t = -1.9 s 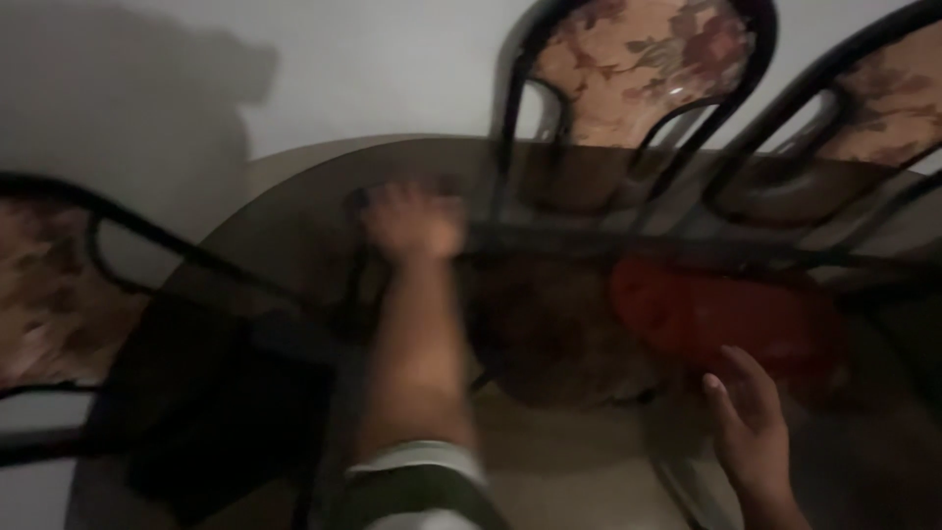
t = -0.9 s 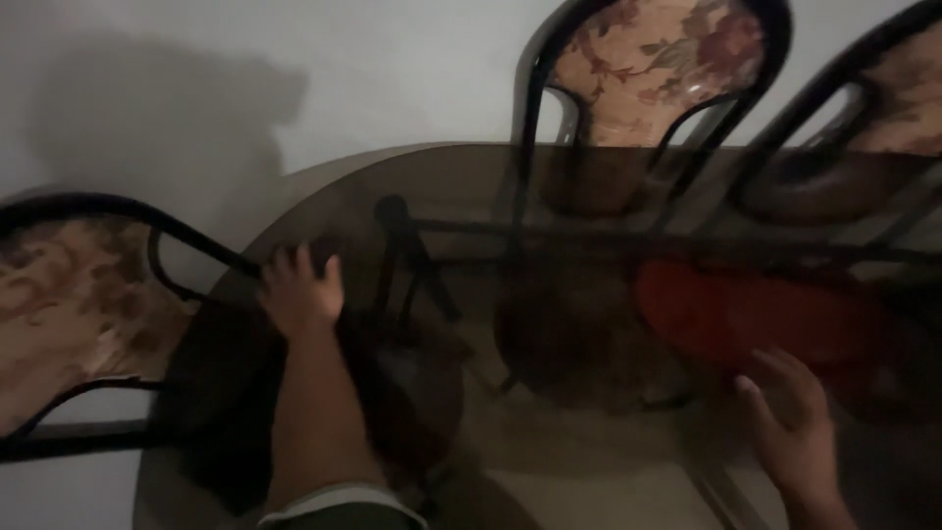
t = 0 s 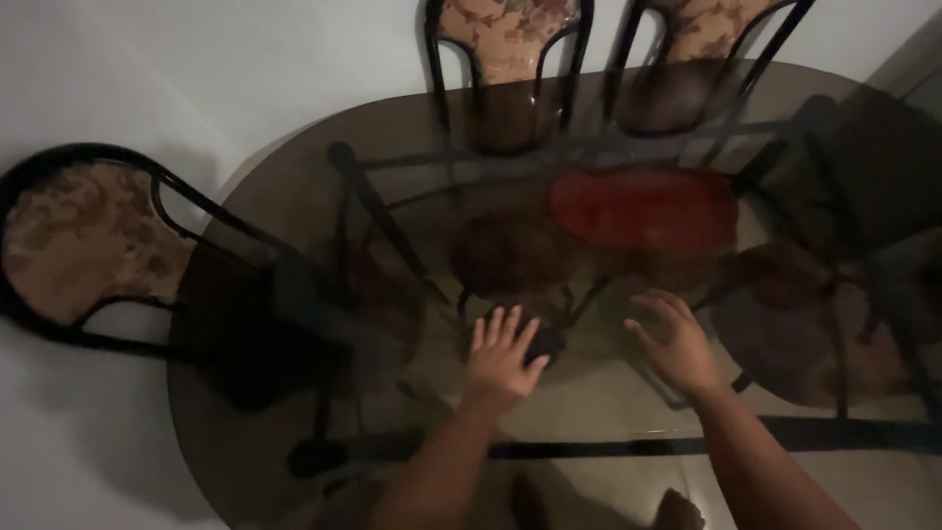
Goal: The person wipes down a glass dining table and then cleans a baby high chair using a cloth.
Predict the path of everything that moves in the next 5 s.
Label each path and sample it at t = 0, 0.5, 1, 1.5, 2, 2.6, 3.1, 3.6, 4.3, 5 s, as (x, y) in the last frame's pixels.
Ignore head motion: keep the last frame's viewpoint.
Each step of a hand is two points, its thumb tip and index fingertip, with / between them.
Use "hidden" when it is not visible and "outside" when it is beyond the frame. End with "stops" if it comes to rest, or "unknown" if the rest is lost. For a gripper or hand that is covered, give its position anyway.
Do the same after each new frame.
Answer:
dark cleaning cloth: (525, 339) (486, 381) (840, 342) (576, 234) (784, 179) (748, 142) (605, 117) (884, 120) (587, 266) outside
left hand: (544, 357)/(530, 318) (518, 361)/(474, 350) (863, 371)/(853, 325) (606, 212)/(568, 209) (817, 187)/(785, 160) (794, 141)/(758, 120) (635, 110)/(601, 103) (935, 133)/(903, 99) (611, 250)/(572, 243) outside
right hand: (630, 325)/(637, 299) (807, 322)/(807, 294) (882, 296)/(882, 259) (904, 238)/(923, 206) (939, 201)/outside (884, 204)/(899, 181) (930, 198)/outside outside outside outside

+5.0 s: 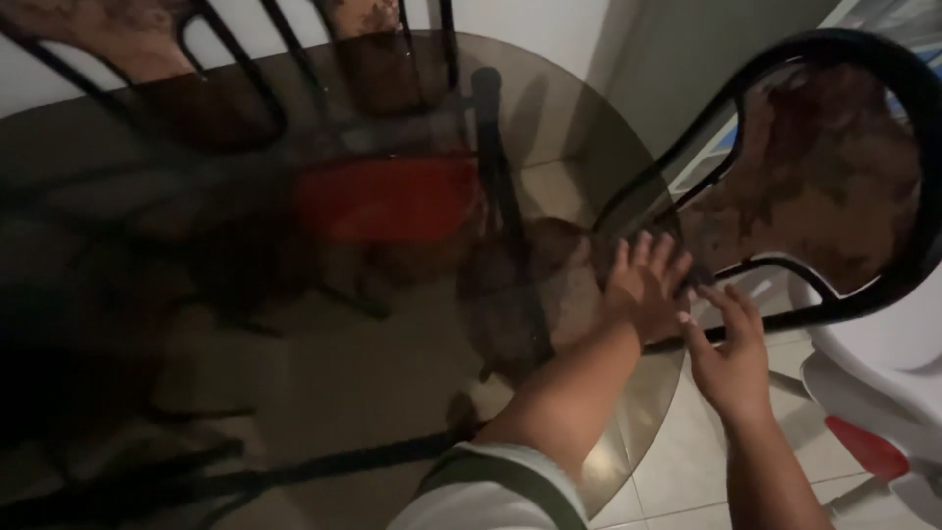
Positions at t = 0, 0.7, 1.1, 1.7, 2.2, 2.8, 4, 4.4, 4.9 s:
dark cleaning cloth: (665, 274) (323, 333) (577, 390) outside (510, 498) (514, 393) (528, 282) (671, 356) (637, 196)
left hand: (689, 301)/(682, 250) (353, 313)/(316, 294) (606, 424)/(601, 370) outside/(157, 527) outside/(515, 468) (560, 406)/(527, 359) (577, 284)/(552, 247) (681, 395)/(691, 344) (662, 229)/(669, 194)
right hand: (683, 317)/(702, 289) (643, 339)/(657, 308) (600, 371)/(617, 342) (527, 480)/(541, 442) (516, 488)/(526, 450) (668, 441)/(676, 406) (687, 384)/(697, 355) (717, 354)/(719, 333) (673, 323)/(680, 306)

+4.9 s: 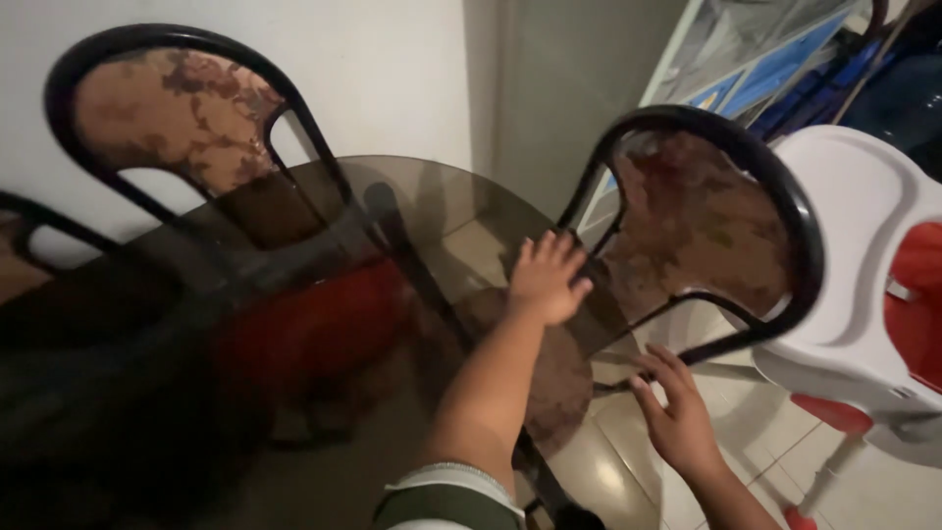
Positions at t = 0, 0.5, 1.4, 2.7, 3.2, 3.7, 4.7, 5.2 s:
dark cleaning cloth: (556, 261) (397, 172) (563, 517) hidden hidden hidden hidden outside
left hand: (590, 285)/(583, 249) (424, 175)/(404, 154) (557, 522)/(542, 499) unknown
right hand: (634, 380)/(634, 358) (616, 375)/(618, 354) (607, 523)/(597, 484) outside unknown

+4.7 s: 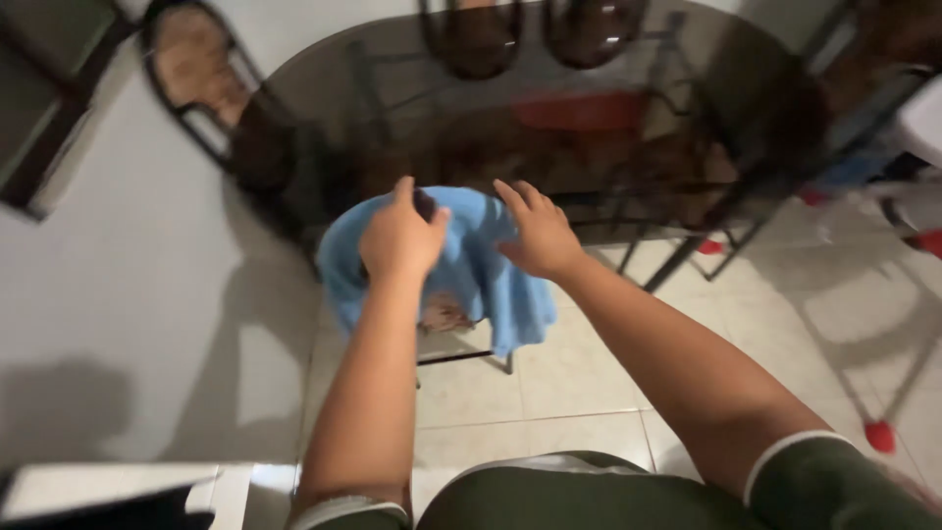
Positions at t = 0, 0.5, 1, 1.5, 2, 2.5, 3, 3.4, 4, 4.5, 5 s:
dark cleaning cloth: (418, 213) (791, 421) outside outside (742, 473) (592, 372) (529, 273) (568, 287) (638, 311) (663, 286) (672, 209)
blue towel: (449, 258) (419, 255) stops
floral chair with black frame: hidden outside outside outside (901, 468) (715, 328) (640, 269) (742, 247) (653, 295) (600, 303) (577, 258)
left hand: (445, 212)/(409, 181) (872, 431)/(832, 407) outside outside (824, 495)/(812, 467) (630, 348)/(634, 333) (548, 243)/(544, 214) (768, 245)/(735, 193) (677, 303)/(627, 280) (714, 269)/(658, 251) (712, 188)/(661, 173)
right hand: (500, 249)/(500, 182) outside outside outside (925, 459)/outside (746, 325)/(758, 343) (664, 271)/(645, 270) (810, 256)/(787, 252) (698, 334)/(652, 291) (710, 302)/(674, 260) (756, 233)/(748, 196)

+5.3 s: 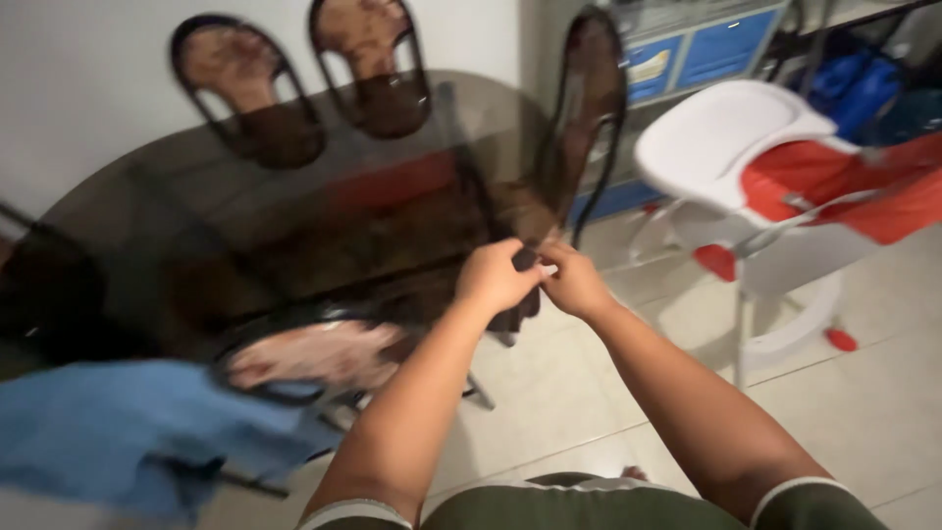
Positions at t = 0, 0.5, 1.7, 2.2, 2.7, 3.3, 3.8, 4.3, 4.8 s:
dark cleaning cloth: (518, 291) (672, 263) (722, 243) (755, 336) (676, 386) (593, 354) (576, 282) (578, 242) (646, 206)
white and red baby high chair: (787, 184) (787, 184) (859, 218) (891, 269) (785, 291) (734, 310) (749, 295) (742, 303) (743, 307)
left hand: (549, 271)/(524, 260) (689, 235)/(677, 225) (730, 207)/(723, 219) (752, 297)/(742, 307) (665, 343)/(656, 355) (609, 329)/(591, 324) (610, 309)/(597, 283) (590, 246)/(586, 233) (671, 210)/(671, 200)
right hand: (536, 270)/(534, 247) (804, 192)/(825, 173) outside outside outside (897, 320)/(917, 292) (719, 352)/(724, 319) (695, 381)/(682, 357) (696, 385)/(676, 371)

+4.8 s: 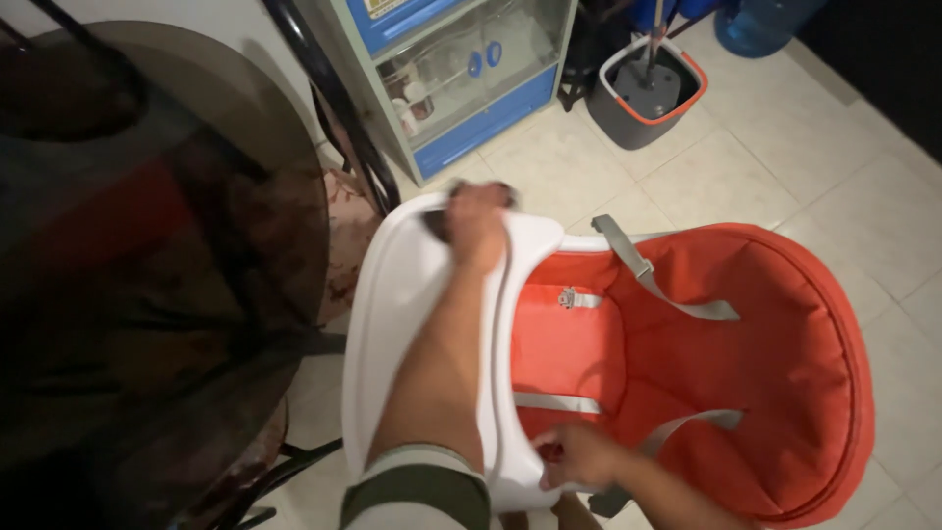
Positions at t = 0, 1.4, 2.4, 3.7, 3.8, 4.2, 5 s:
dark cleaning cloth: (468, 211) (452, 373) (434, 397) (393, 331) (391, 379) (428, 473) (430, 383)
left hand: (501, 212)/(500, 193) (468, 391)/(486, 387) (433, 424)/(457, 404) (399, 362)/(392, 323) (399, 415)/(392, 374) (440, 499)/(431, 482) (431, 365)/(418, 340)
right hand: (548, 492)/(528, 460) (527, 444)/(518, 404) (522, 441)/(517, 390) (525, 442)/(519, 388) (527, 443)/(521, 388) (527, 433)/(532, 393) (556, 379)/(542, 381)

